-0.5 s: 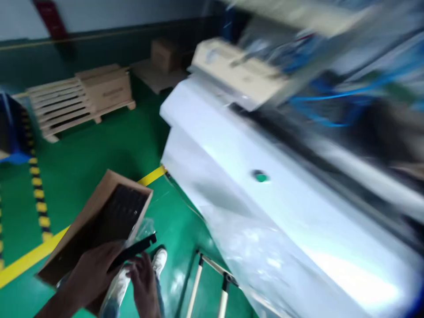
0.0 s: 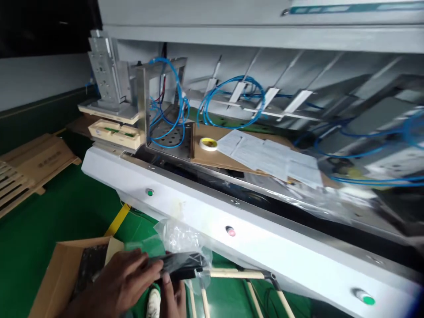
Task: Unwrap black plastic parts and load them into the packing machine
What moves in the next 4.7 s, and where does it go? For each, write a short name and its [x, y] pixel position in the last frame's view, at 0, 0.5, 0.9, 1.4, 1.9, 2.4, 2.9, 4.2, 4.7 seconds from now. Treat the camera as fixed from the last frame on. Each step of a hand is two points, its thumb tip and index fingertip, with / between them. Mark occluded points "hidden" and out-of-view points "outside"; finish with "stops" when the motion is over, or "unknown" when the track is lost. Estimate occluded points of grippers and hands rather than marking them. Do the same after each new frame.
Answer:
black plastic switch panel: [178, 264] [207, 261] [192, 229] [200, 223] [204, 220] [212, 221] [167, 179] [119, 126] [117, 129]
clear plastic bag: [162, 251] [207, 210] [210, 208] [213, 197] [199, 187] stops
left hand: [151, 279]/[160, 262] [197, 192]/[196, 199] [205, 187]/[201, 186] [207, 180]/[204, 169] [187, 194]/[192, 189] [190, 193]/[196, 185] [155, 192]/[158, 189] [106, 142]/[110, 141] [108, 139]/[105, 129]

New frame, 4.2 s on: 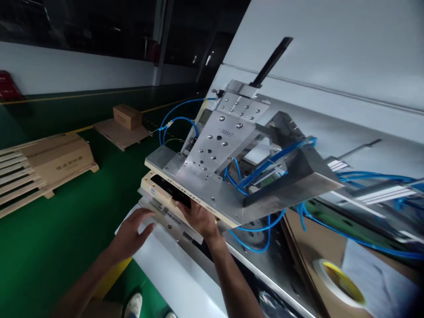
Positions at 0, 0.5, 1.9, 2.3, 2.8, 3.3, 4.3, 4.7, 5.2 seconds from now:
black plastic switch panel: [172, 192] [170, 201] [170, 201] hidden hidden hidden hidden hidden hidden
clear plastic bag: [270, 304] [270, 304] [270, 304] [270, 304] [270, 304] outside hidden hidden hidden
left hand: [151, 221]/[154, 213] [153, 212]/[153, 195] outside outside outside outside outside/[262, 312] outside outside
right hand: [182, 198]/[191, 189] [173, 253]/[177, 235] unknown

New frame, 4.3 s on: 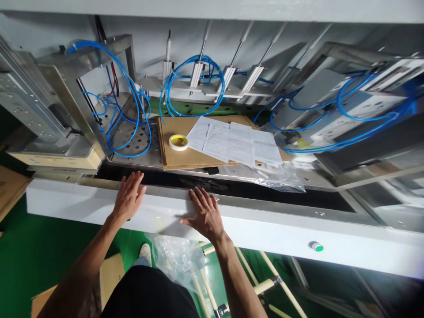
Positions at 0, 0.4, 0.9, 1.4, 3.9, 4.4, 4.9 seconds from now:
left hand: [144, 187]/[144, 173] [137, 213]/[142, 207] [144, 212]/[147, 206] [140, 212]/[141, 215] outside unknown

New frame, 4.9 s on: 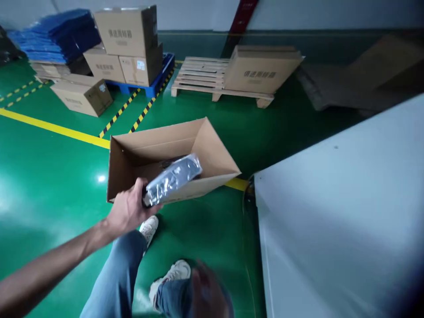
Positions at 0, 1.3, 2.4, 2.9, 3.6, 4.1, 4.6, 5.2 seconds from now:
black plastic switch panel: [171, 180] outside outside outside outside outside outside outside
clear plastic bag: [174, 178] outside outside outside outside outside outside outside
left hand: [157, 200]/[146, 185] outside outside unknown

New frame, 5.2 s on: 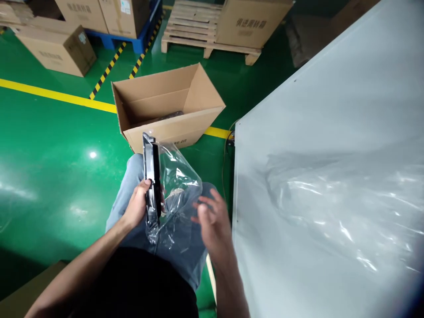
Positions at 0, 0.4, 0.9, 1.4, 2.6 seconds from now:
black plastic switch panel: [152, 185] [145, 179] [151, 193] [164, 209] [169, 222]
clear plastic bag: [171, 190] [167, 199] [182, 199] [183, 212] [186, 207]
left hand: [150, 176]/[160, 186] [142, 165]/[160, 170] [159, 181]/[159, 187] [175, 216]/[172, 202] [139, 218]/[160, 218]
right hand: [196, 201]/[206, 188] [196, 220]/[190, 214] [213, 233]/[207, 215] [209, 193]/[199, 186] [229, 196]/[212, 197]

